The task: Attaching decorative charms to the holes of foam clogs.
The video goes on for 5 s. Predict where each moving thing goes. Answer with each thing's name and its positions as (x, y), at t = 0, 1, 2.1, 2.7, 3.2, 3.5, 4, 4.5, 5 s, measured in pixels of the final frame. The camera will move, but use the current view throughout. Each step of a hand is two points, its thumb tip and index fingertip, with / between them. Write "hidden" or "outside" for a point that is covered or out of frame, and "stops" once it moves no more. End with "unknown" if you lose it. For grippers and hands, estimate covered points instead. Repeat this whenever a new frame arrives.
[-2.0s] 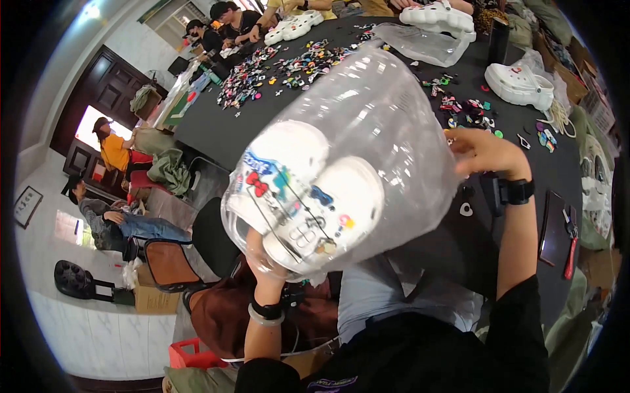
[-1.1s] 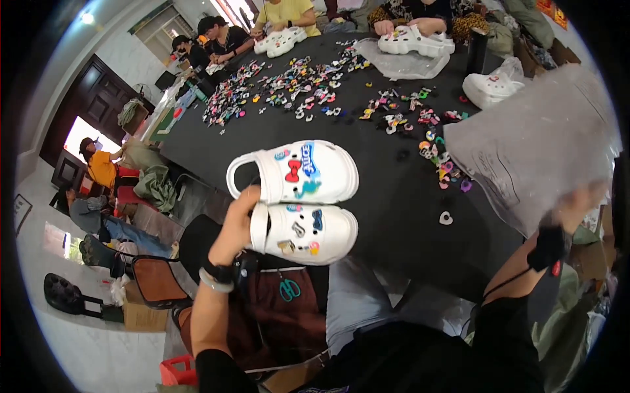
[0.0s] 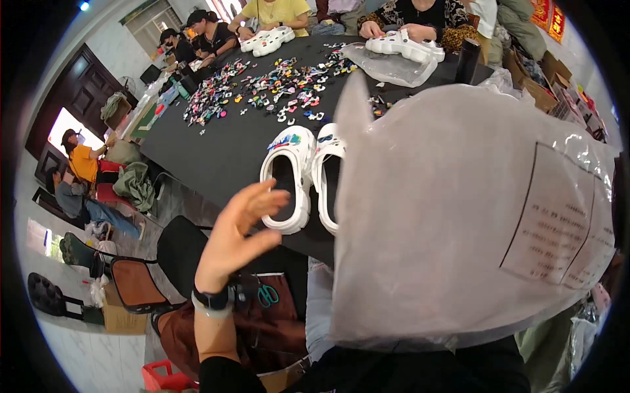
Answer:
translucent plastic slipper bag: (468, 216) (320, 201) (286, 261) (273, 273) (304, 237) (255, 249) (274, 184) (290, 163) (277, 182)
left hand: (282, 245)/(273, 185) (248, 259)/(244, 237) (251, 307)/(228, 257) (281, 305)/(266, 272) (293, 314)/(233, 293) (277, 280)/(243, 258) (276, 214)/(279, 204) (292, 192)/(294, 176) (249, 277)/(244, 264)
right hand: (445, 258)/(438, 229) (397, 176)/(386, 171) (352, 297)/(345, 288) (307, 325)/(291, 247) (303, 264)/(296, 236) (259, 249)/(253, 223) (327, 186)/(317, 150) (324, 168)/(304, 153) (332, 201)/(330, 200)

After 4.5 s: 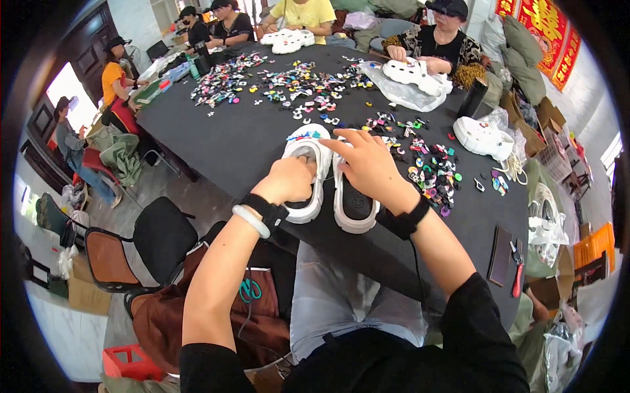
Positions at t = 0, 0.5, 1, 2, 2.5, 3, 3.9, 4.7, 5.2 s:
translucent plastic slipper bag: (306, 157) (297, 168) stops
teal-handled scissors: (248, 288) (248, 288) (248, 288) (324, 271) (340, 244) (341, 237) (326, 246) (244, 290) (244, 290)
thin clear plastic tie string: hidden (334, 187) (336, 185) (340, 181) (343, 178) (344, 179) (343, 189) (412, 190) (467, 193)
left hand: (304, 185)/(307, 171) (245, 264)/(242, 250) (256, 296)/(248, 293) (330, 299)/(328, 269) (343, 253)/(350, 240) (328, 249)/(353, 234) (326, 252)/(334, 243) (239, 274)/(226, 263) (388, 247)/(381, 219)
right hand: (345, 166)/(331, 148) (351, 196)/(350, 194) (336, 181)/(335, 177) (353, 198)/(361, 189) (360, 187)/(356, 181) (359, 184)/(357, 180) (361, 202)/(358, 199) (383, 68)/(381, 61) (491, 212)/(497, 210)

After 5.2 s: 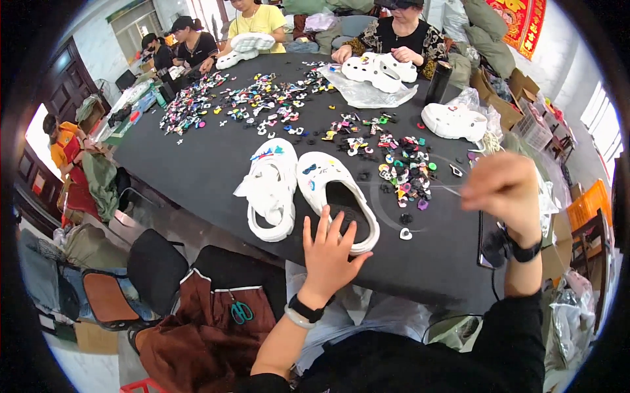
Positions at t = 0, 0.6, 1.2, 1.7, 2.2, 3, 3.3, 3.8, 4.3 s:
white clog with red bow and Alice charms: (272, 189) (272, 189) (272, 189) (272, 189) (272, 189) (269, 167) (264, 163) (338, 200) (329, 191)
white clog with blue sunglasses charm: (337, 200) (315, 183) (315, 183) (315, 183) (315, 183) (314, 180) (303, 185) (293, 222) (280, 206)
thin clear plastic tie string: (433, 189) (363, 287) (271, 377) hidden hidden hidden hidden hidden hidden
left hand: (367, 251)/(354, 224) (338, 307)/(314, 250) (280, 363)/(289, 367) outside outside (300, 193)/(272, 183) (280, 183)/(268, 179) (298, 194)/(312, 187) (294, 172)/(304, 161)
right hand: (463, 205)/(469, 202) (409, 305)/(409, 301) (280, 363)/(271, 362) (293, 342)/(268, 331) (368, 296)/(355, 271) (352, 231)/(349, 191) (338, 184)/(346, 155) (358, 227)/(362, 187) (347, 215)/(353, 179)

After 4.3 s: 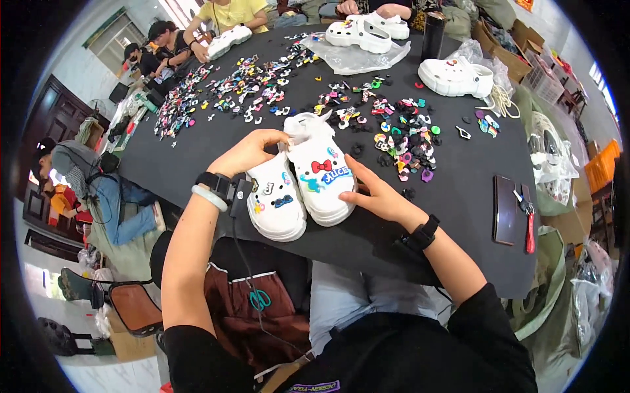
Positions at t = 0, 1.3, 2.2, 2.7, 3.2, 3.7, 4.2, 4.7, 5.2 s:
white clog with red bow and Alice charms: (321, 172) (318, 186) stops
black and white letter J charm: (268, 189) (268, 189) (263, 210) (265, 207) (265, 207) (267, 263) (333, 223) hidden hidden
left hand: (282, 158)/(292, 143) (267, 221)/(253, 203) (262, 219)/(254, 206) (264, 220)/(257, 211) (266, 223)/(264, 218) (280, 279)/(266, 269) (280, 261)/(264, 245) (274, 208)/(280, 190) (271, 206)/(279, 194)
right hand: (342, 197)/(346, 156) (354, 209)/(349, 172) stops

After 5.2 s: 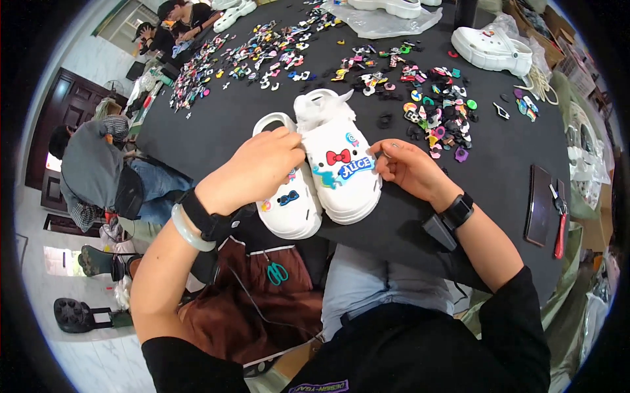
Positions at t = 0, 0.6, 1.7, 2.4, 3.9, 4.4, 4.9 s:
pink and yellow charm: (265, 205) (265, 205) (265, 205) (265, 205) (270, 214) (268, 218) hidden
left hand: (285, 180)/(293, 166) (283, 184)/(286, 178) (266, 187)/(292, 169) (261, 191)/(252, 173) (272, 224)/(272, 209) (272, 222)/(267, 212) (260, 224)/(259, 208)
right hand: (387, 141)/(369, 151) (382, 142)/(365, 152) (385, 141)/(370, 151) (392, 145)/(380, 144) (389, 148)/(378, 150) (383, 148)/(370, 150) (373, 150)/(361, 153)

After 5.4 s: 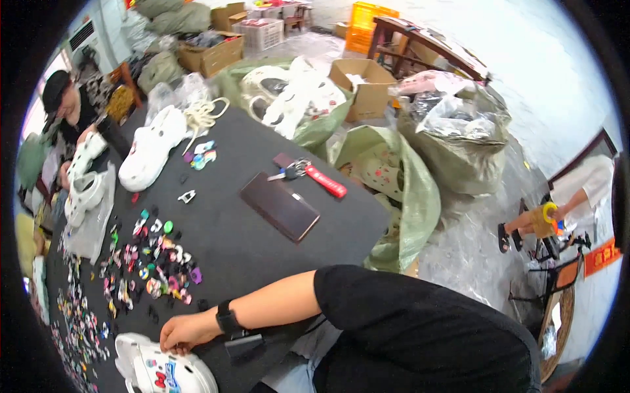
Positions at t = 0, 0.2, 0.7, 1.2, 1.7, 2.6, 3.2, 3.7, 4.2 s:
pink and yellow charm: hidden hidden hidden hidden hidden outside outside (204, 349) hidden
right hand: (164, 348)/(165, 352) (169, 346)/(170, 351) (173, 331)/(173, 340) outside outside outside outside (194, 350)/(200, 345) (181, 347)/(168, 339)

